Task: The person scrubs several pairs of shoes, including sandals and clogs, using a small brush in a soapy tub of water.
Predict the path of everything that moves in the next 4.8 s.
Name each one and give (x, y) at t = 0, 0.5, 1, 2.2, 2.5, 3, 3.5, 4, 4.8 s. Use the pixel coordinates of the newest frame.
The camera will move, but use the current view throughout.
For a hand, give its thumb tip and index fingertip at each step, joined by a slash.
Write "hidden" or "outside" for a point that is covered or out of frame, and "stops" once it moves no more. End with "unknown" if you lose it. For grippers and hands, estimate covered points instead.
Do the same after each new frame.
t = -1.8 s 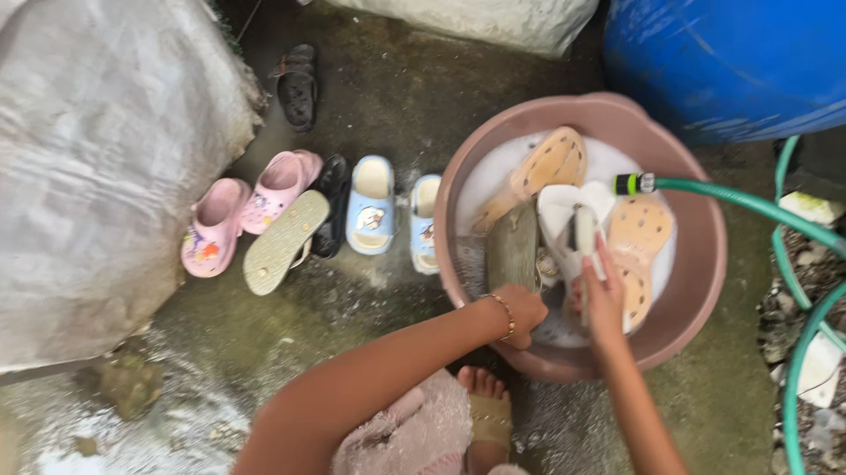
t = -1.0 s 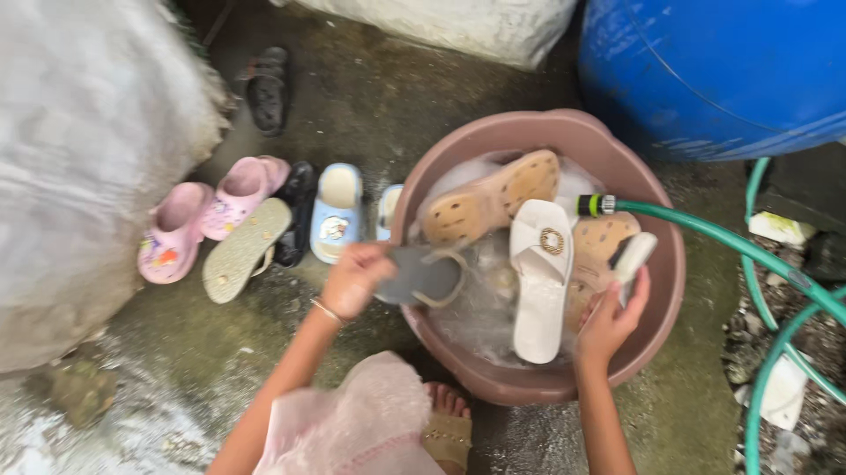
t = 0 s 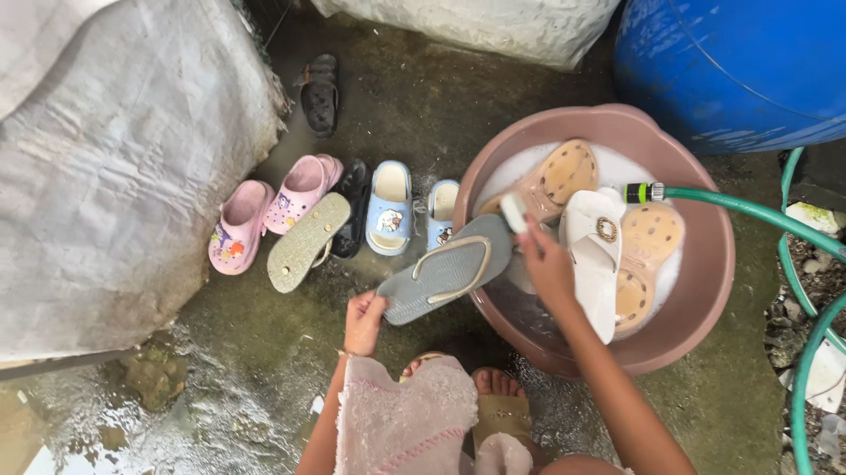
white scrub brush: (516, 215) (522, 208) (517, 247) (491, 224) (513, 208) (532, 197) (455, 257) (550, 190) (523, 241)
grey flip-flop with beige straps: (446, 269) (449, 251) (437, 224) (468, 238) (465, 247) (482, 240) (492, 230) (438, 224) (489, 225)
left hand: (385, 300)/(394, 303) (437, 305)/(395, 247) (397, 249)/(395, 230) (441, 273)/(432, 253) (445, 279)/(442, 257) (452, 284)/(453, 257) (458, 274)/(449, 264) (421, 272)/(414, 257) (459, 295)/(475, 269)
right hand: (521, 235)/(528, 213) (507, 238)/(530, 207) (527, 259)/(520, 248) (503, 259)/(502, 234) (533, 241)/(526, 230) (539, 231)/(534, 216) (486, 280)/(478, 248) (560, 209)/(559, 189) (527, 268)/(532, 241)

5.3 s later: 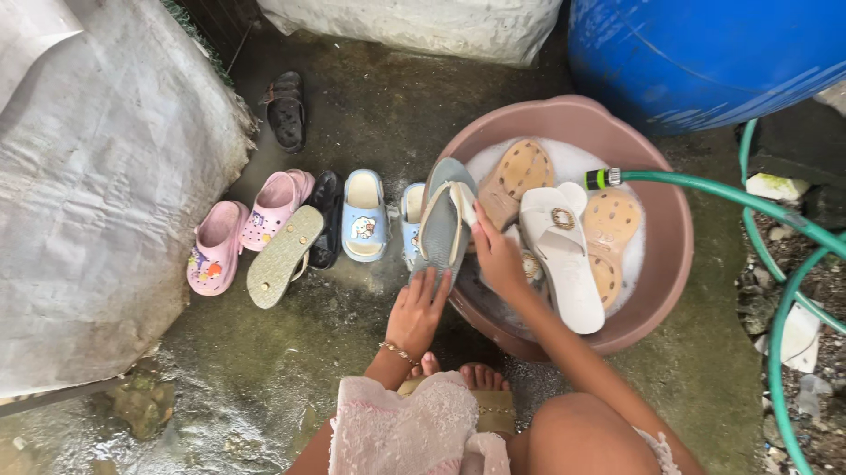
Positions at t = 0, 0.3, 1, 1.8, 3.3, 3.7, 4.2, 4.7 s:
white scrub brush: (465, 206) (499, 283) (513, 292) (526, 301) (462, 205) (561, 203) (489, 273) (469, 290)
grey flip-flop with beige straps: (444, 222) (449, 219) (474, 201) stops
grey flip-flop with beige straps: (284, 256) (284, 256) (284, 256) (287, 253) (413, 264) (467, 220) (367, 237) (366, 246)
left hand: (433, 302)/(445, 269) (457, 299)/(459, 283) (365, 252)/(367, 243) (313, 266)/(276, 231) (430, 335)/(394, 271) (464, 272)/(453, 215) (349, 248)/(376, 234) (345, 251)/(380, 249)
right hand: (476, 229)/(478, 202) (516, 314)/(516, 286) (507, 303)/(506, 296) (533, 309)/(529, 298) (459, 245)/(474, 191) (544, 240)/(563, 209) (499, 305)/(493, 288) (484, 299)/(477, 306)

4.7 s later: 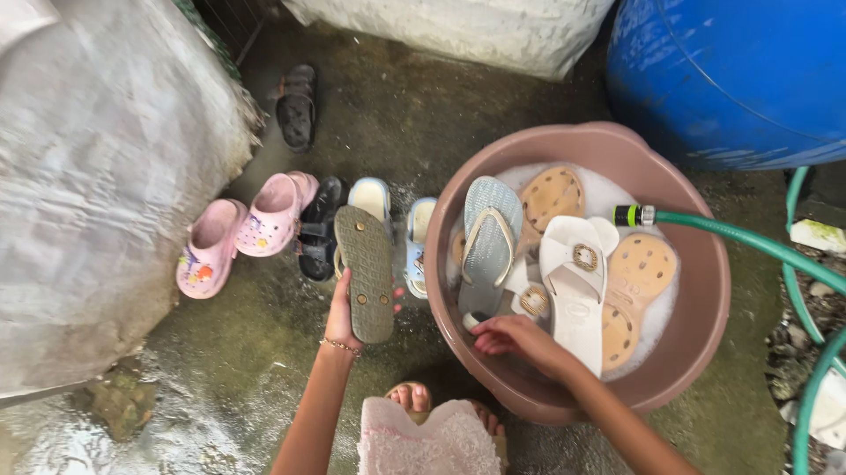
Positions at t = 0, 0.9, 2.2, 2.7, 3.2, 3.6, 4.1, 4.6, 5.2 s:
white scrub brush: (475, 323) (486, 317) hidden (503, 314) (485, 273) (475, 277) (442, 297) (431, 292) (444, 303)
grey flip-flop with beige straps: (366, 273) (377, 304) (380, 306) (456, 304) (456, 289) (456, 299) (464, 292) (455, 295) (462, 289)
left hand: (345, 271)/(383, 269) (354, 298)/(400, 292) (359, 296)/(398, 285) (450, 336)/(432, 280) (454, 327)/(441, 283) (441, 341)/(413, 296) (444, 351)/(416, 307) (440, 349)/(419, 315) (446, 349)/(427, 313)
right hand: (490, 337)/(481, 343) (506, 320)/(515, 333) (442, 295)/(425, 317) (510, 339)/(520, 310) (485, 310)/(497, 273) (476, 305)/(484, 263) (456, 322)/(455, 283) (442, 322)/(440, 278) (464, 329)/(464, 288)

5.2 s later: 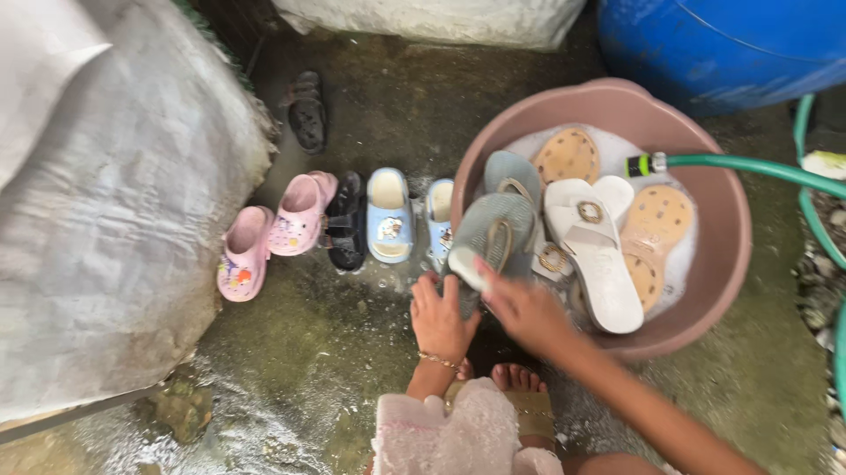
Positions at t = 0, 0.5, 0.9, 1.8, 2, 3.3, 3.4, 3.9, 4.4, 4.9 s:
white scrub brush: (469, 268) (507, 216) (494, 254) (550, 296) (552, 290) (494, 228) (502, 218) (464, 259) (467, 285) (470, 239)
grey flip-flop with beige straps: (485, 248) (471, 261) (482, 255) (479, 257) (473, 261) (462, 269) (462, 269) (468, 269) (468, 265) (476, 266)
left hand: (476, 314)/(455, 282) (474, 317)/(476, 273) (489, 305)/(465, 281) (478, 288)/(459, 277) (469, 286)/(458, 277) (472, 291)/(445, 276) (469, 292)/(450, 278) (461, 293)/(453, 275) (461, 301)/(452, 270) (475, 294)/(439, 260)
right hand: (491, 288)/(486, 251) (507, 240)/(509, 211) (501, 282)/(506, 248) (547, 307)/(548, 278) (553, 308)/(560, 273) (479, 254)/(482, 260) (490, 241)/(489, 248) (485, 278)/(464, 258) (491, 315)/(473, 283) (479, 264)/(470, 234)

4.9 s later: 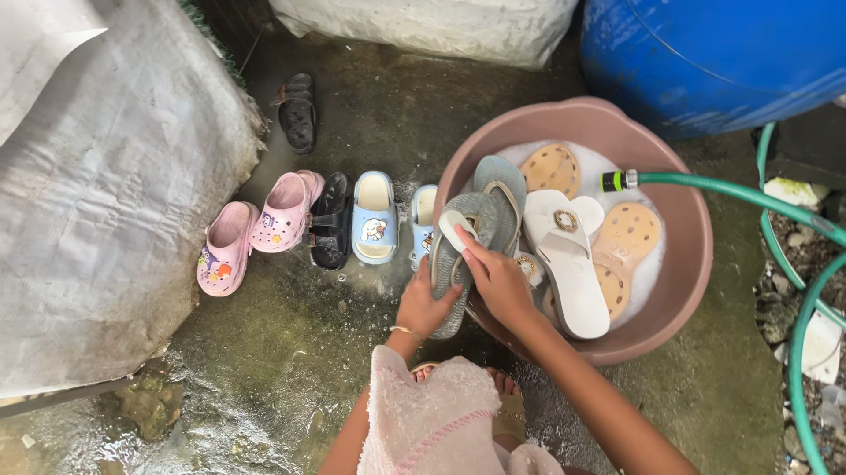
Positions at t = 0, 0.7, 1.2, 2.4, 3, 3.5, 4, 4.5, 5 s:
white scrub brush: (459, 232) (490, 222) (461, 241) (468, 278) (461, 276) (462, 241) (471, 202) (454, 225) (464, 223)
grey flip-flop with beige straps: (463, 261) (460, 262) (447, 267) (452, 263) stops
left hand: (461, 288)/(427, 254) (458, 279)/(437, 246) (448, 294)/(418, 271) (451, 289)/(438, 270) (448, 288)/(424, 268) (449, 285)/(425, 267) (451, 282)/(419, 245) (452, 284)/(448, 259) (450, 284)/(453, 262)
right hand: (467, 256)/(458, 227) (498, 239)/(493, 217) (467, 268)/(466, 233) (492, 295)/(479, 271) (468, 302)/(468, 268) (473, 269)/(474, 239) (479, 217)/(478, 192) (468, 251)/(459, 219) (473, 249)/(472, 219)

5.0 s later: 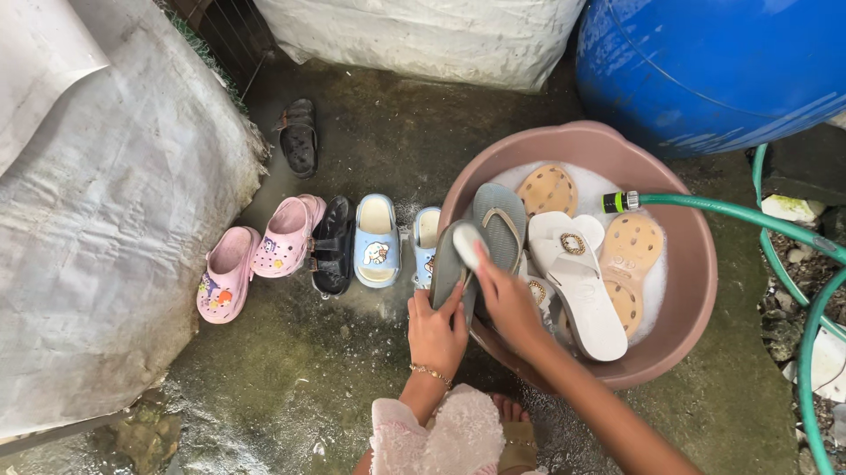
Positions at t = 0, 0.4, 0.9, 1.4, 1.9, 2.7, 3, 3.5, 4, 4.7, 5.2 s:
white scrub brush: (471, 247) (468, 277) (466, 250) (472, 245) (461, 272) (462, 283) (469, 286) (472, 294) (481, 267) (477, 257) (486, 258)
left hand: (458, 308)/(460, 286) (456, 305)/(456, 284) (448, 307)/(442, 296) (449, 304)/(445, 301) (450, 301)/(448, 299) (444, 300)/(455, 303) (437, 299)/(456, 301) (460, 305)/(459, 303) (461, 308)/(449, 310) (450, 309)/(450, 309) (484, 306)/(471, 283)
right hand: (480, 272)/(479, 243) (479, 300)/(478, 268) (474, 277)/(472, 245) (478, 270)/(473, 248) (474, 300)/(465, 274) (474, 307)/(471, 274) (482, 309)/(478, 277) (491, 318)/(482, 285) (503, 291)/(488, 274) (500, 279)/(488, 262) (498, 279)/(493, 256)

